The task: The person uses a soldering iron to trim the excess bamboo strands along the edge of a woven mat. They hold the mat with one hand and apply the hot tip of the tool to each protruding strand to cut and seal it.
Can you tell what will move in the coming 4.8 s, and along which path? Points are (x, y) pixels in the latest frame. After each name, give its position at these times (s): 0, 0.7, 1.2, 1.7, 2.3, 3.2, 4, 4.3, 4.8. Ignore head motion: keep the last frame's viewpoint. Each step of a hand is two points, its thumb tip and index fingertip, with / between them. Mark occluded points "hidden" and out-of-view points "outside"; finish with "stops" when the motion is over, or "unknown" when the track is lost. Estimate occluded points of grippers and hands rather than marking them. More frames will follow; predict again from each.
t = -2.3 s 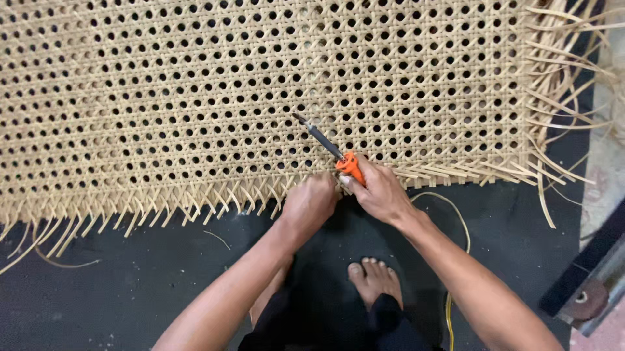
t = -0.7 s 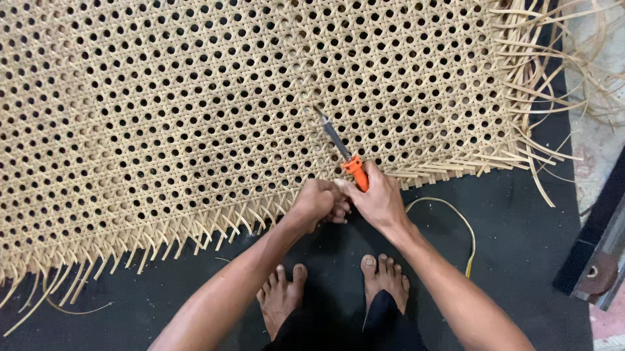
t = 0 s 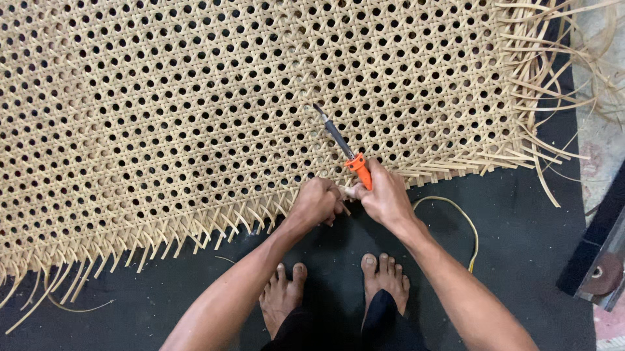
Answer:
orange-handled soldering iron: (355, 162) (361, 171) (374, 173) (411, 190) (402, 185) (397, 183) (396, 186) (433, 177) (429, 185)
left hand: (338, 196)/(344, 205) (335, 189)/(336, 199) (335, 191)/(335, 200) (330, 189)/(328, 203) (333, 187)/(326, 202) (330, 188)/(327, 204) (332, 187)/(329, 204) (337, 184)/(328, 204) (321, 180)/(320, 192)
right hand: (355, 190)/(361, 177) (365, 192)/(366, 177) (367, 198)/(376, 189) (421, 199)/(426, 187) (410, 192)/(429, 185) (407, 189)/(421, 177) (407, 192)/(418, 184) (443, 193)/(456, 181) (430, 202)/(436, 209)

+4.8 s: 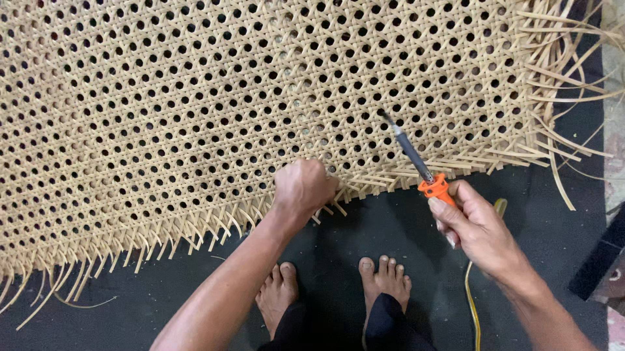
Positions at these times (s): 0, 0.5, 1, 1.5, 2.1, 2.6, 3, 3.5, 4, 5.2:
orange-handled soldering iron: (434, 185) (404, 178) (354, 186) (326, 167) (347, 150) (354, 148) (353, 156) (367, 167) (370, 173) (375, 188)
left hand: (319, 177)/(317, 191) (318, 187)/(314, 197) (327, 210)/(324, 203) (309, 192)/(309, 183) (321, 208)/(318, 205) (320, 198)/(322, 196) (324, 202)/(328, 205) (324, 197)/(320, 201) (316, 194)/(322, 203) (319, 192)/(321, 199)
right hand: (434, 204)/(441, 210) (380, 205)/(388, 196) (343, 215)/(352, 207) (322, 196)/(332, 184) (344, 181)/(345, 171) (348, 181)/(350, 170) (340, 189)/(348, 175) (351, 188)/(359, 186) (353, 190)/(361, 192) (356, 206)/(368, 211)

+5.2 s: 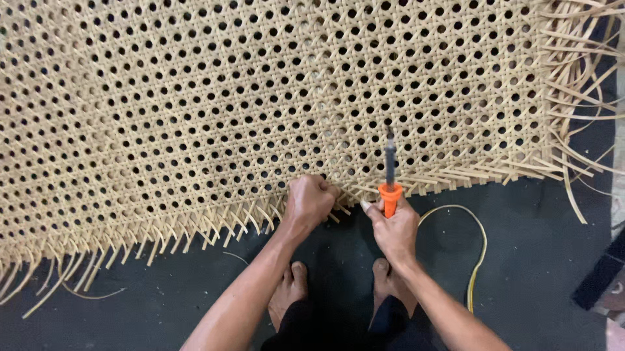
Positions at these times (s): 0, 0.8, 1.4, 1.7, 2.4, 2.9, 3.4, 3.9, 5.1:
orange-handled soldering iron: (390, 190) (404, 204) (404, 196) (398, 189) (440, 198) (418, 198) (356, 192) (360, 184) (351, 173)
left hand: (333, 192)/(334, 199) (324, 193)/(331, 206) (331, 190)/(330, 207) (329, 192)/(322, 206) (333, 184)/(326, 203) (334, 179)/(323, 187) (331, 224)/(320, 201) (328, 204)/(321, 211) (326, 201)/(327, 199)
right hand: (370, 208)/(382, 212) (414, 214)/(433, 211) (413, 207)/(430, 204) (407, 197)/(420, 189) (449, 212)/(467, 210) (389, 227)/(402, 224) (345, 214)/(352, 207) (340, 212)/(352, 209) (333, 203)/(342, 193)

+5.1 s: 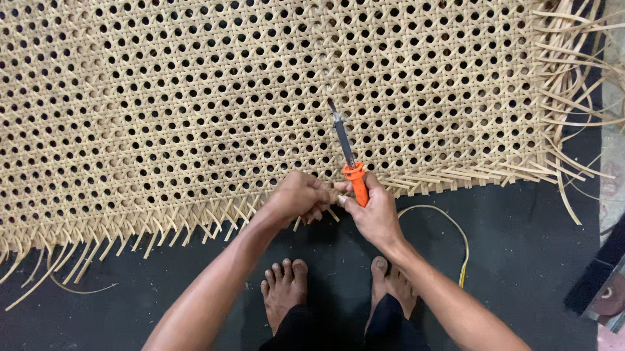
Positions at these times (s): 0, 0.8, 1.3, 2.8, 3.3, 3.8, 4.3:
orange-handled soldering iron: (353, 171) (349, 159) (348, 167) (357, 182) (377, 191) (390, 202) (393, 198)
right hand: (335, 199)/(344, 189) (340, 189)/(348, 181) (344, 195)/(351, 183) (353, 198)/(363, 187) (378, 215)/(385, 202) (402, 214)/(409, 198) (408, 210)/(411, 194)

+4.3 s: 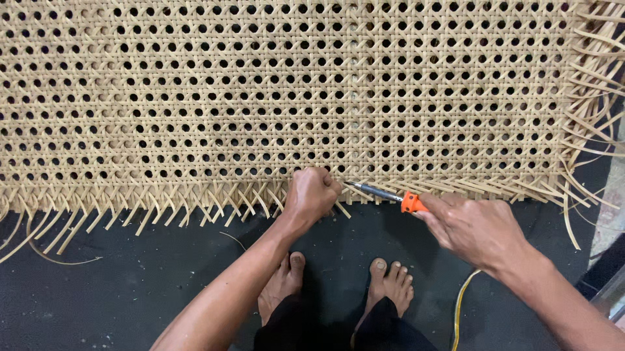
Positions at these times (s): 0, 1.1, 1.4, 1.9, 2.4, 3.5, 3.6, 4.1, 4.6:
orange-handled soldering iron: (409, 202) (450, 204) (430, 224) (367, 198) (364, 191) (334, 198) (325, 196) (345, 150) (362, 163)
left hand: (330, 185)/(333, 197) (331, 177)/(321, 189) (327, 162)/(328, 171) (330, 204)/(323, 191) (324, 209)/(321, 198) (312, 196)/(317, 198) (311, 196)/(313, 199) (313, 205)/(314, 210) (319, 199)/(318, 202)
right hand: (424, 217)/(428, 201) (462, 225)/(458, 211) (424, 247)/(415, 237) (340, 221)/(354, 213) (333, 217)/(347, 210) (334, 211)/(339, 211) (328, 208)/(334, 204) (327, 172)/(337, 172) (345, 195)/(353, 187)

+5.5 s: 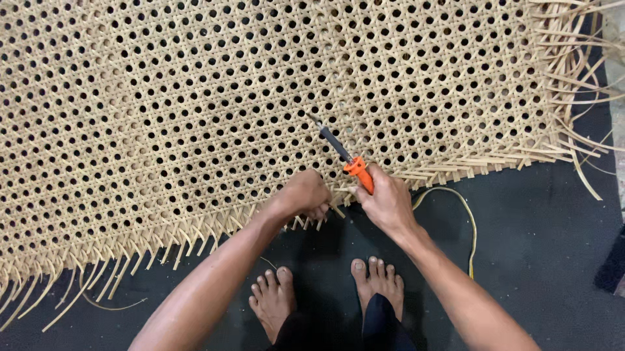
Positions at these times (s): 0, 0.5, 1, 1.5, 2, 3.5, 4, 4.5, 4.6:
orange-handled soldering iron: (354, 166) (352, 166) (354, 172) (363, 181) (375, 186) (392, 191) (400, 187) (437, 198) (439, 202)
left hand: (332, 200)/(332, 210) (334, 198)/(337, 203) (331, 199)/(333, 211) (329, 195)/(330, 205) (330, 194)/(331, 203) (326, 195)/(330, 204) (328, 193)/(331, 203) (315, 183)/(318, 190) (317, 180)/(315, 188)
right hand: (356, 193)/(363, 184) (351, 192)/(357, 186) (351, 192)/(357, 181) (359, 195)/(365, 192) (368, 214)/(380, 201) (403, 200)/(416, 190) (416, 203)/(419, 186) (448, 212)/(455, 200) (450, 217)/(454, 204)

